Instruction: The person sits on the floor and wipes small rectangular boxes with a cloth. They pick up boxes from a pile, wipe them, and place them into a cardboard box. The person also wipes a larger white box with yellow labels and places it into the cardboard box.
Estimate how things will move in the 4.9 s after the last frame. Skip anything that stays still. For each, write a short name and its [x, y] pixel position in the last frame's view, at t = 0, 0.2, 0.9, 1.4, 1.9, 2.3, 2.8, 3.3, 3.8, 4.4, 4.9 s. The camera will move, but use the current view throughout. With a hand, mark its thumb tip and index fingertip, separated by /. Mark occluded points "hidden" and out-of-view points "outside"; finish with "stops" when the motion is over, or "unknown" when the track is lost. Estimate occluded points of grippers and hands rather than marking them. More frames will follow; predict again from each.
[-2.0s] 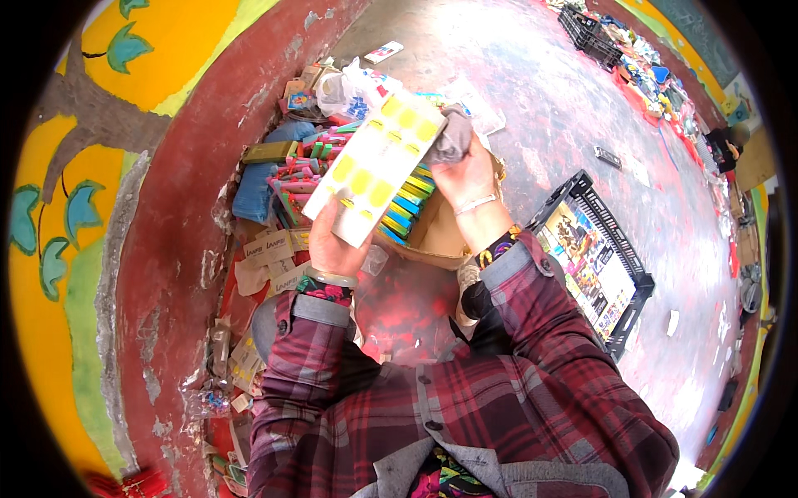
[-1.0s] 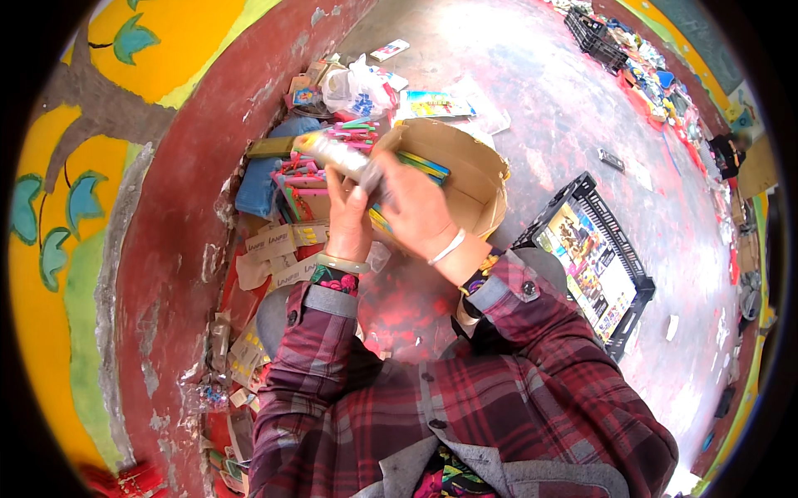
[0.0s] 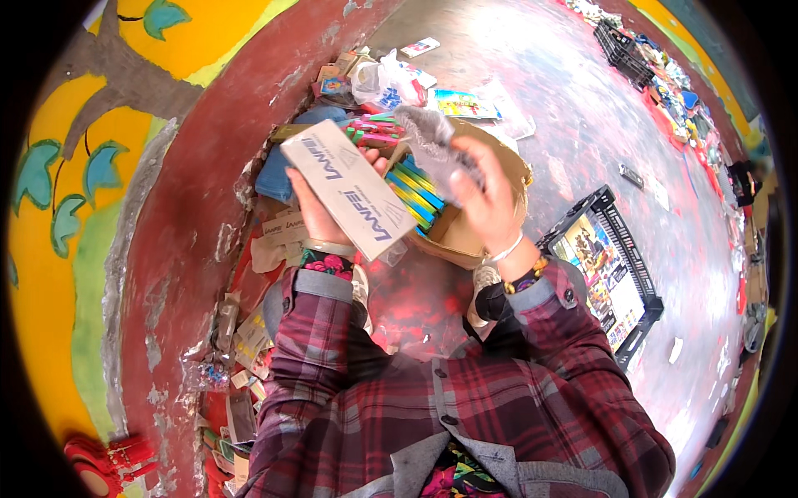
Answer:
white LANFEI box with yellow labels: [348, 189] [371, 179] [388, 206] [393, 204] [457, 157] [484, 217] [483, 247] [487, 235] [502, 230] [503, 215] hidden
gray wiping cloth: [430, 134] [355, 255] [455, 169] [429, 177] [344, 177] [356, 185] [373, 188] [376, 193] [376, 190] [372, 198] [429, 217]
left hand: [286, 172]/[352, 143] [323, 165]/[389, 151] [344, 171]/[406, 163] [353, 168]/[393, 155] [302, 175]/[329, 163] [309, 180]/[338, 169] [318, 181]/[343, 172] [327, 186]/[351, 176] [332, 184]/[356, 177] [333, 189]/[354, 181] [406, 193]/[414, 178]
right hand: [444, 182]/[445, 151] [396, 261]/[369, 248] [456, 146]/[451, 142] [412, 180]/[407, 168] [466, 149]/[473, 134] [488, 201]/[495, 199] [488, 228]/[493, 227] [467, 249]/[468, 241] [475, 252]/[477, 245] [479, 241]/[475, 234] [421, 185]/[406, 189]

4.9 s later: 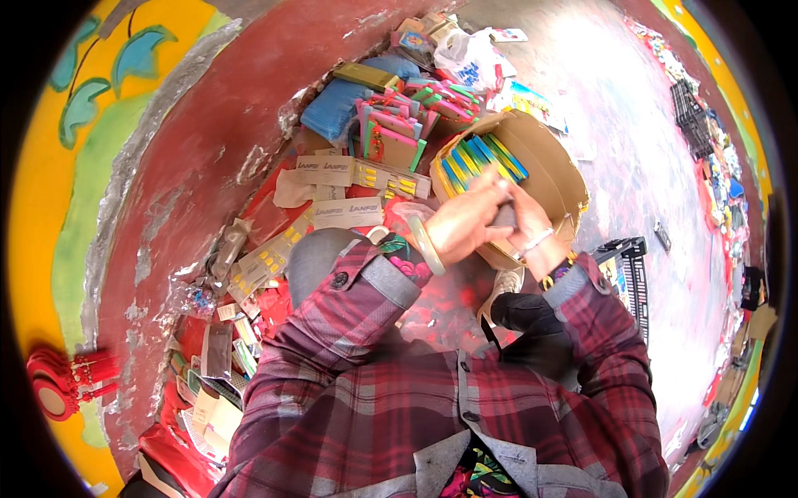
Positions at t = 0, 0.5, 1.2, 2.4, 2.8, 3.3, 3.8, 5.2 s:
gray wiping cloth: [503, 214] [524, 242] [497, 244] [490, 231] [540, 190] [559, 189] [610, 162] [535, 164]
white LANFEI box with yellow labels: [348, 213] [348, 213] [348, 213] [355, 165] [506, 221] [523, 306] [485, 175] [496, 234]
left hand: [499, 185]/[502, 170] [277, 211]/[281, 210] [335, 235]/[327, 232] [302, 128]/[337, 114] [441, 132]/[513, 142] [511, 256]/[557, 274] [418, 110]/[488, 114] [486, 174]/[521, 195]
right hand: [502, 178]/[484, 176] [531, 200]/[517, 220] [511, 207]/[498, 217] [512, 205]/[495, 207] [569, 184]/[552, 174] [591, 182]/[578, 171] [627, 185]/[632, 152] [519, 193]/[525, 160]

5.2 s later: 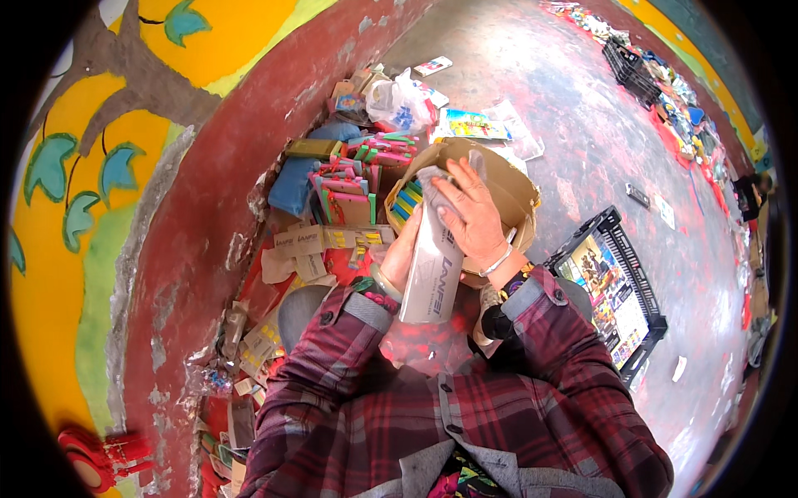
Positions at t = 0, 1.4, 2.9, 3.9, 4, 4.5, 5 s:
gray wiping cloth: [444, 184] [489, 166] [416, 197] [447, 189] [457, 189] [438, 200] [453, 193]
white LANFEI box with yellow labels: [435, 255] [433, 238] [426, 242] [415, 225] [421, 233] [407, 218] [433, 232]
left hand: [411, 208]/[451, 215] [425, 215]/[438, 208] [398, 199]/[433, 201] [405, 206]/[417, 197] [417, 218]/[426, 208] [384, 198]/[404, 190] [415, 209]/[435, 209]
right hand: [439, 215]/[434, 185] [509, 160]/[499, 152] [434, 219]/[426, 195] [440, 203]/[428, 200] [449, 197]/[438, 193] [443, 207]/[424, 210] [456, 193]/[434, 197]

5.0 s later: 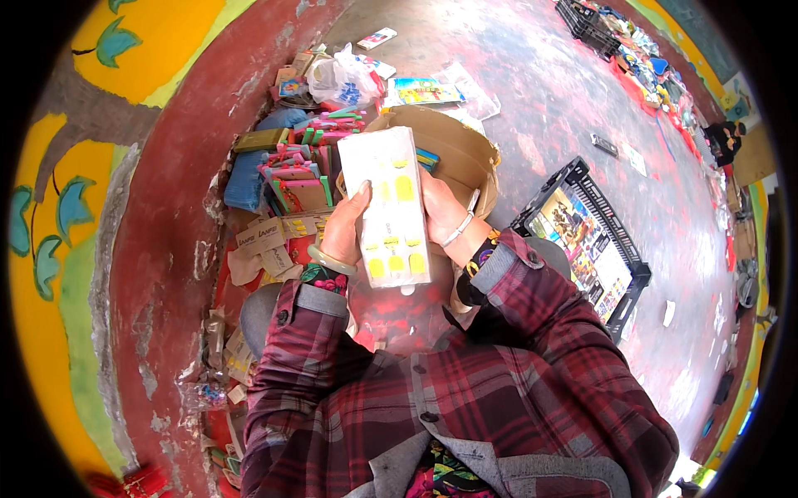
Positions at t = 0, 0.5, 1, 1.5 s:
gray wiping cloth: [401, 162] [418, 149] [428, 151] hidden
white LANFEI box with yellow labels: [385, 207] [388, 184] [368, 204] [360, 192]
left hand: [362, 186]/[385, 182] [390, 206]/[385, 183] [345, 183]/[370, 175] [333, 170]/[353, 163]
right hand: [405, 162]/[382, 170] [414, 162]/[410, 138] [447, 138]/[436, 135] [394, 178]/[385, 169]

